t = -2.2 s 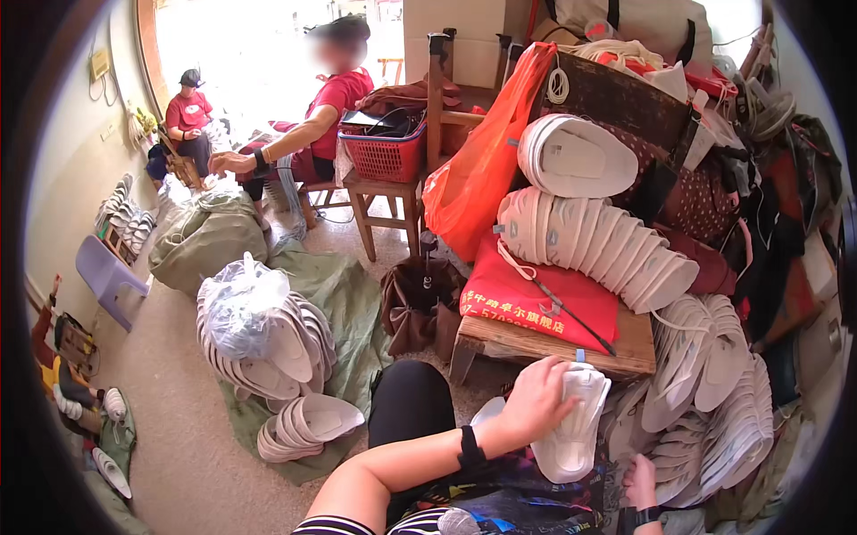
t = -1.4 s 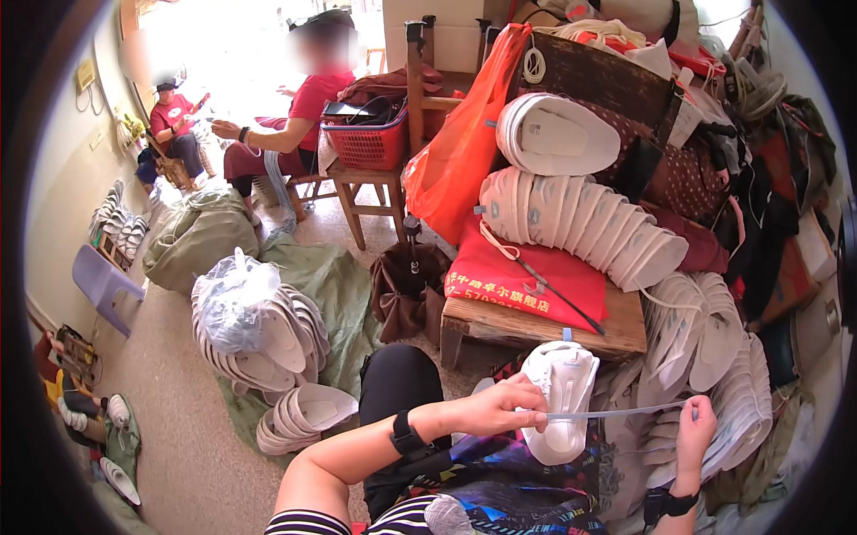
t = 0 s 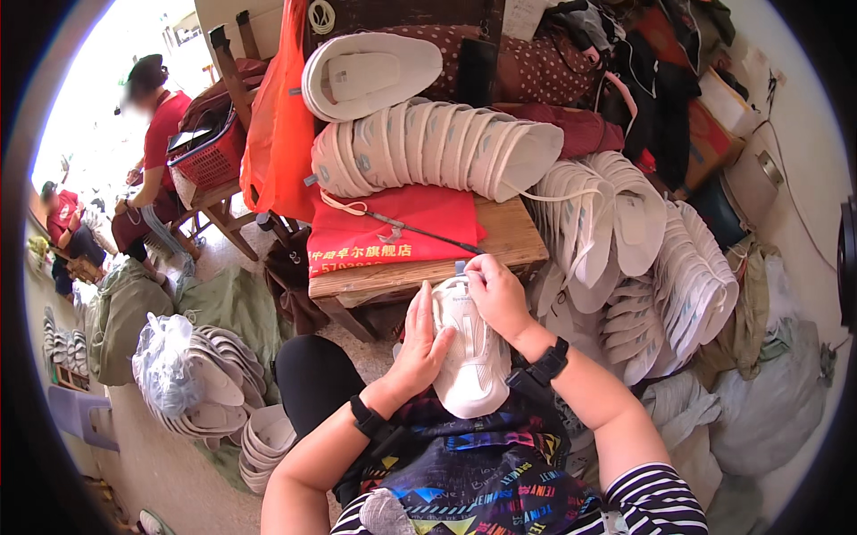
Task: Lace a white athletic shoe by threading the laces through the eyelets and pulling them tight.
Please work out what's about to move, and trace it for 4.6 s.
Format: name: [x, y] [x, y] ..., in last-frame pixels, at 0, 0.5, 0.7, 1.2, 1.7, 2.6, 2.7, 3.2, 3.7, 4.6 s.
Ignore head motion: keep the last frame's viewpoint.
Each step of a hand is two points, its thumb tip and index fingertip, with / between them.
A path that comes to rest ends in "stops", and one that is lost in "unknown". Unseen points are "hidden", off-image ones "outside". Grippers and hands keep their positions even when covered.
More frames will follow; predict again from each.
blue-gray shoelace: [471, 272] [500, 340] [477, 349] [477, 353] [494, 348] [491, 344] [438, 337] [339, 384] [397, 376] [473, 357]
left hand: [452, 332]/[426, 286] [442, 361]/[438, 326] [452, 361]/[457, 348] [459, 359]/[467, 348] [463, 358]/[461, 352] [463, 348]/[458, 344] [380, 337]/[377, 338] [190, 389]/[191, 384] [202, 393]/[202, 396] [153, 370]/[154, 365]
right hand: [471, 273]/[472, 271] [493, 342]/[498, 340] [483, 350]/[489, 348] [488, 352]/[498, 347] [490, 348]/[496, 344] [493, 344]/[499, 341] [495, 348]/[499, 346] [510, 357]/[516, 348] [617, 341]/[616, 344] [737, 372]/[735, 370]

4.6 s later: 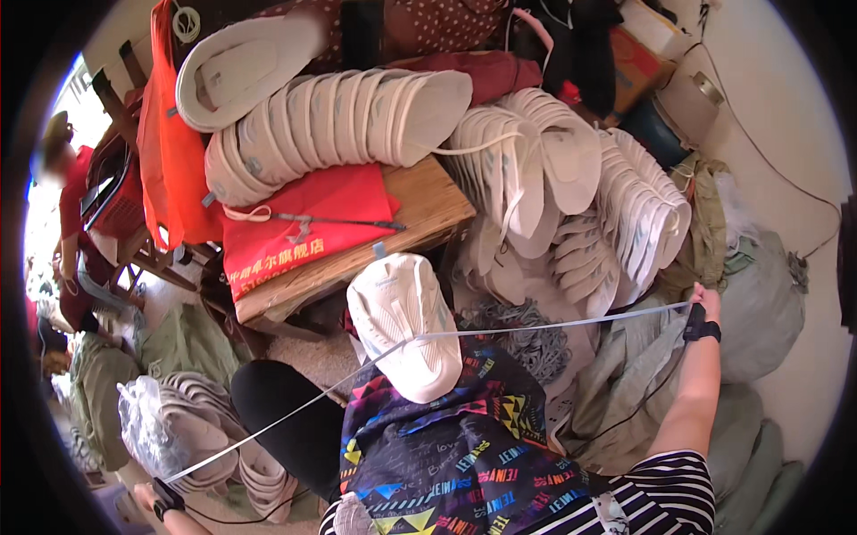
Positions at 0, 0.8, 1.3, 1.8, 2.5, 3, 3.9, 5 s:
blue-gray shoelace: [418, 337] [386, 347] [413, 337] [400, 347] [402, 348] [404, 339] [398, 334] [399, 330]
left hand: [141, 451]/[139, 446] [251, 364]/[256, 360] [378, 343]/[389, 352] [387, 353]/[390, 367] [388, 361]/[384, 334] [385, 354]/[380, 344] [380, 336]/[374, 336] [379, 321]/[374, 326]
right hand: [696, 282]/[695, 281] [506, 303]/[498, 301] [435, 328]/[438, 332] [429, 339]/[427, 329] [432, 329]/[422, 319] [433, 329]/[407, 311] [430, 333]/[410, 308] [429, 337]/[415, 312]

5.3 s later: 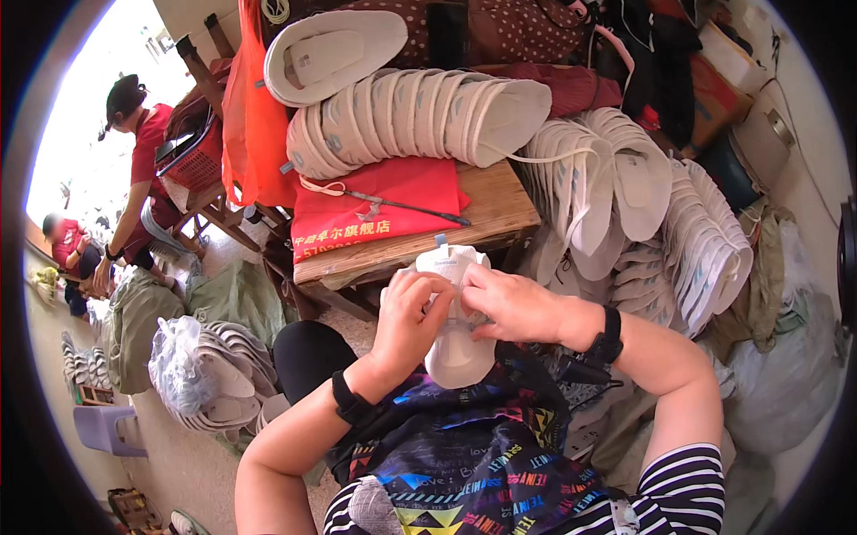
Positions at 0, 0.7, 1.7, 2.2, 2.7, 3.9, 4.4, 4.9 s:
blue-gray shoelace: [457, 322] [463, 326] [447, 315] [430, 286] [473, 193] [434, 271] [417, 254] [403, 237]
left hand: [442, 297]/[442, 291] [469, 311]/[467, 277] [433, 313]/[437, 314] [456, 335]/[431, 279] [476, 362]/[474, 365] [371, 195]/[394, 242] [342, 151]/[377, 190] [292, 117]/[327, 137]
right hand: [480, 338]/[475, 309] [479, 332]/[486, 316] [463, 304]/[459, 303] [445, 263]/[429, 258] outside [469, 337]/[473, 327] [484, 343]/[487, 330] [470, 339]/[476, 328]

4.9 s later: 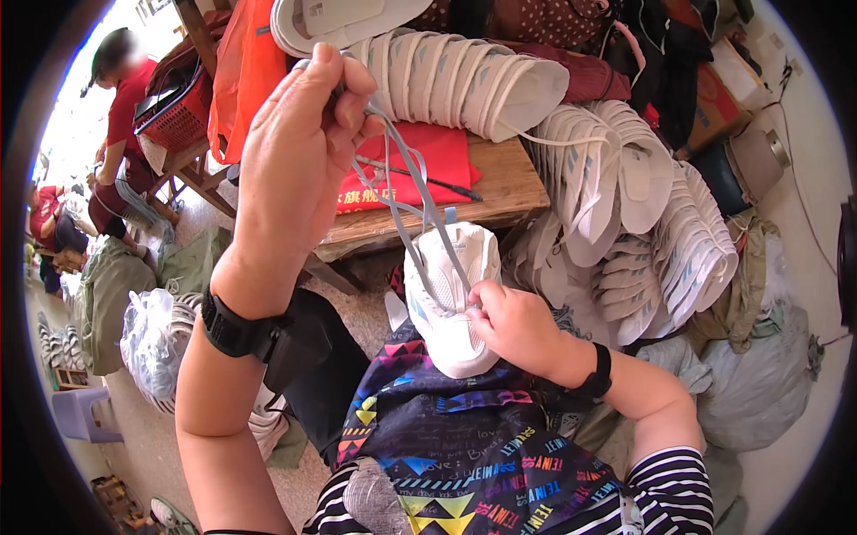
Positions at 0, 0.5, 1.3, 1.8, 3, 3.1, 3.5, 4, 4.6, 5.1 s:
blue-gray shoelace: [426, 207] [351, 234] [451, 305] [452, 301] [456, 307] stops
left hand: [322, 52]/[365, 81] [213, 156]/[246, 159] [135, 329]/[134, 327] [274, 272]/[287, 274] [409, 309]/[413, 312] [408, 305]/[416, 313] [430, 314]/[434, 330] [437, 312]/[425, 320] [420, 320]/[428, 298] [438, 302]/[423, 300]
right hand: [475, 320]/[482, 308] [426, 322]/[422, 292] [740, 218]/[738, 213] [611, 242]/[611, 220] [498, 289]/[496, 293] [496, 297]/[495, 298] [496, 294]/[497, 294] [490, 303]/[498, 306] [493, 309]/[490, 298] [496, 298]/[484, 279]

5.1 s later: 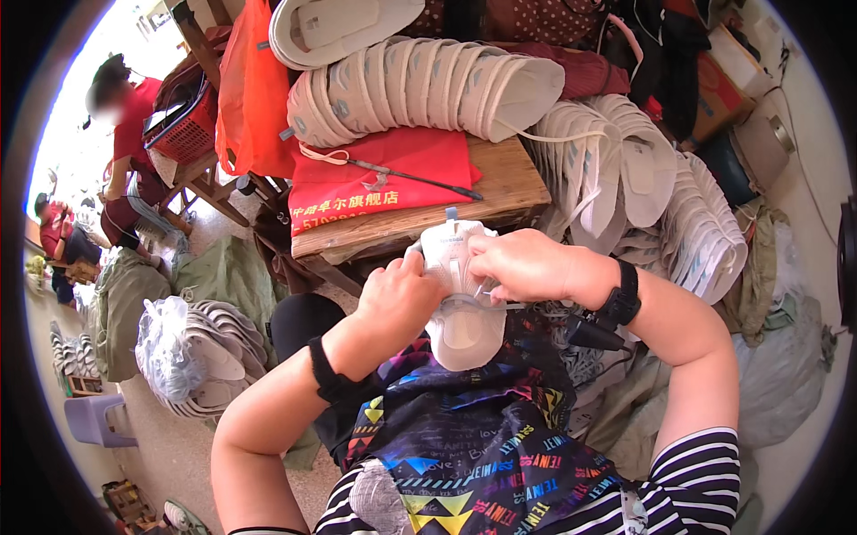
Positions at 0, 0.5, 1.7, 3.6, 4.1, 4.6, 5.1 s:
blue-gray shoelace: [463, 302] [462, 295] [591, 172] [424, 216] [458, 279] [460, 280] [455, 290]
left hand: [441, 301]/[427, 300] [442, 286]/[433, 289] [489, 234]/[500, 269] [366, 111]/[415, 115] [231, 242]/[237, 230] [158, 278]/[159, 262] [128, 308]/[127, 299]
right hand: [498, 295]/[486, 277] [485, 289]/[487, 280] outside [437, 290]/[435, 291] [602, 183]/[608, 209] [713, 143]/[721, 158] [762, 196]/[760, 192]

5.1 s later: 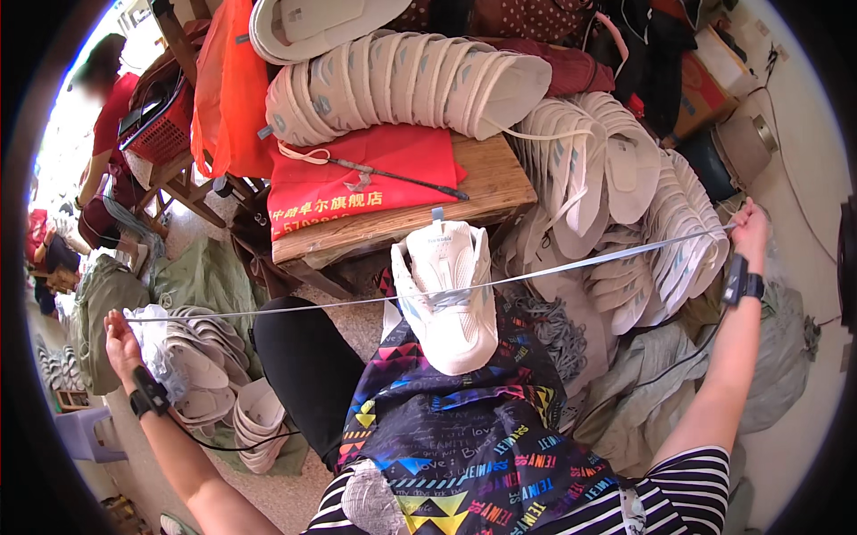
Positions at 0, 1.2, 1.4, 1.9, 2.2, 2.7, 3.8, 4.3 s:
blue-gray shoelace: [447, 293] [449, 299] [446, 300] [448, 296] [451, 302] [457, 297] [579, 164] [443, 250]
left hand: [112, 315]/[110, 305] [410, 306]/[409, 314] [409, 305]/[405, 315] [411, 301]/[401, 305] [416, 299]/[417, 280] [431, 283]/[422, 284] [480, 282]/[478, 297] [417, 173]/[435, 211]
right hand: [746, 197]/[744, 193] [486, 287]/[494, 287] [479, 289]/[486, 287] [480, 288]/[483, 282] [481, 282]/[475, 269] [478, 277]/[486, 274] unknown

